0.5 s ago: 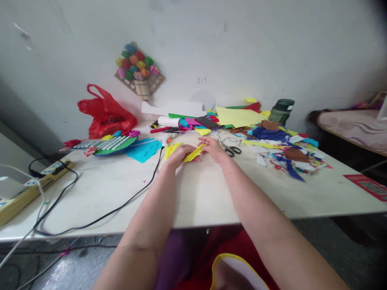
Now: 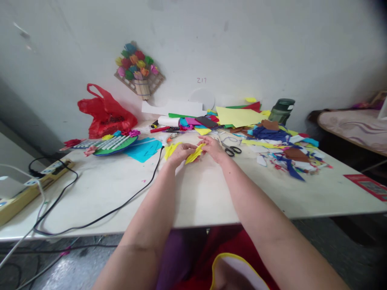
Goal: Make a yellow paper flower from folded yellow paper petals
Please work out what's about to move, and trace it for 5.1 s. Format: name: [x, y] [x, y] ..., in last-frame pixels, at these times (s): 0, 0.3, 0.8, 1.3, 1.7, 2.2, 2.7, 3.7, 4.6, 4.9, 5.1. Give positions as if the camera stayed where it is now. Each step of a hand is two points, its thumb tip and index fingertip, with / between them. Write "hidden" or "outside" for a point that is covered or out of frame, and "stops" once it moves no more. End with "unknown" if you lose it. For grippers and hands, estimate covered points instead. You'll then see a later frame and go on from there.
folded yellow paper petal: [195, 154] [195, 153] [195, 148] [193, 146] [195, 146] [198, 145] [198, 142] [199, 144] [197, 148] [199, 145] [200, 144]
left hand: [197, 152]/[199, 150] [196, 153]/[199, 147] [195, 148]/[194, 147] [192, 146]/[192, 145] [193, 146]/[193, 145] [186, 143]/[186, 142] [191, 149]/[190, 143] [200, 150]/[198, 150] [196, 151]/[196, 148] stops
right hand: [202, 148]/[198, 138] [201, 147]/[199, 137] [200, 142]/[203, 138] [196, 144]/[199, 137] [197, 148]/[196, 145] [202, 144]/[202, 145] [201, 142]/[202, 143] [202, 142]/[203, 141] [203, 146]/[203, 147] [209, 142]/[209, 142] [209, 141]/[209, 140]

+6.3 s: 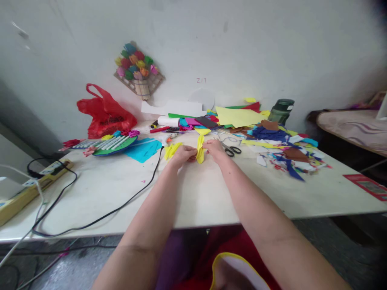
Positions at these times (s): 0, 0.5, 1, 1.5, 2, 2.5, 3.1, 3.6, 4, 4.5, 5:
left hand: [200, 152]/[200, 153] [198, 152]/[199, 153] [196, 152]/[198, 153] [196, 152]/[197, 153] [196, 152]/[197, 153] [196, 151]/[197, 153] [197, 148]/[195, 153] [195, 149]/[194, 153] [195, 149]/[194, 151] [196, 143]/[195, 148] [196, 143]/[195, 148]
right hand: [202, 146]/[202, 147] [202, 147]/[202, 149] [202, 149]/[202, 150] [202, 149]/[203, 150] [202, 149]/[203, 150] [202, 149]/[201, 148] [200, 149]/[200, 142] [199, 148]/[195, 141] [199, 147]/[195, 141] [198, 144]/[197, 137] [196, 146]/[195, 143]

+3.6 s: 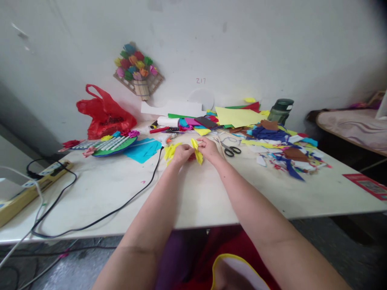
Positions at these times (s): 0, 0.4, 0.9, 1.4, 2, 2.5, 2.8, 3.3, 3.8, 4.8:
folded yellow paper petal: [197, 151] [195, 149] [196, 145] [195, 146] [193, 146] [191, 145] [190, 145] [187, 145] [184, 145] [184, 142]
left hand: [195, 149]/[194, 153] [194, 149]/[193, 152] [196, 144]/[195, 148] [195, 143]/[195, 148] [195, 144]/[191, 149] [193, 142]/[189, 147] [191, 141]/[189, 146] [186, 140]/[184, 143] [181, 139]/[180, 143] [174, 133]/[178, 138]
right hand: [199, 149]/[195, 141] [199, 148]/[194, 141] [198, 145]/[197, 138] [196, 147]/[195, 143] [193, 141]/[189, 140] [195, 139]/[193, 145] [190, 144]/[193, 150] [189, 146]/[192, 151] [188, 149]/[191, 153] [190, 148]/[189, 148]

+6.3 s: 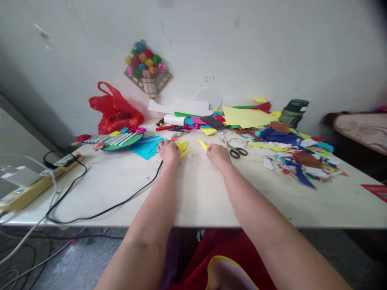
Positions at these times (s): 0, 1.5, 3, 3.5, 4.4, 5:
folded yellow paper petal: [181, 147] [178, 133] [193, 142] [192, 146] stops
left hand: [177, 149]/[179, 149] [177, 134]/[177, 137] [188, 145]/[185, 145] [192, 150]/[189, 149] [185, 142]/[189, 145] [186, 147]/[187, 144]
right hand: [211, 152]/[207, 151] [186, 156]/[183, 156] [205, 141]/[205, 141] [201, 148]/[199, 148] [205, 147]/[200, 147] [207, 142]/[201, 141]

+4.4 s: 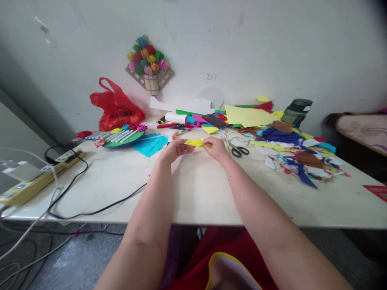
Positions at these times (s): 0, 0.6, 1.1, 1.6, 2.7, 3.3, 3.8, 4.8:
left hand: [187, 140]/[191, 143] [188, 145]/[188, 142] [188, 144]/[189, 142] [190, 145]/[191, 142] [189, 144]/[189, 141] [187, 141]/[190, 142] [191, 146]/[192, 140] [197, 138]/[195, 144]
right hand: [206, 146]/[202, 146] [209, 140]/[203, 139] [201, 146]/[202, 145] [199, 146]/[203, 146] [202, 145]/[201, 142] [204, 145]/[202, 142] [203, 139]/[204, 144] [198, 142]/[202, 148]

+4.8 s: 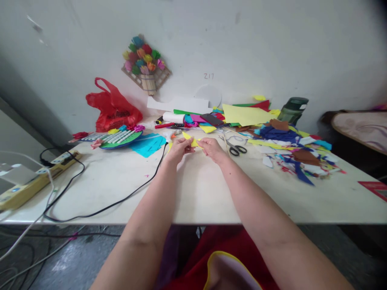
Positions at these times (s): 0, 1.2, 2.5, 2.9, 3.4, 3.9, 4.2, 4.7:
folded yellow paper petal: [191, 141] [190, 143] [188, 141] [189, 143] [189, 143] [190, 143] [196, 145] [196, 150]
left hand: [194, 138]/[192, 143] [191, 137]/[190, 143] [189, 136]/[187, 142] [189, 136]/[187, 142] [191, 138]/[187, 144] [175, 133]/[173, 137] [166, 135]/[167, 138] [173, 143]/[173, 144]
right hand: [196, 141]/[200, 147] [194, 146]/[196, 151] [192, 148]/[193, 152] [193, 145]/[195, 143] [192, 149]/[192, 148] [193, 149]/[193, 148] [198, 148]/[196, 147] [198, 153]/[196, 154]

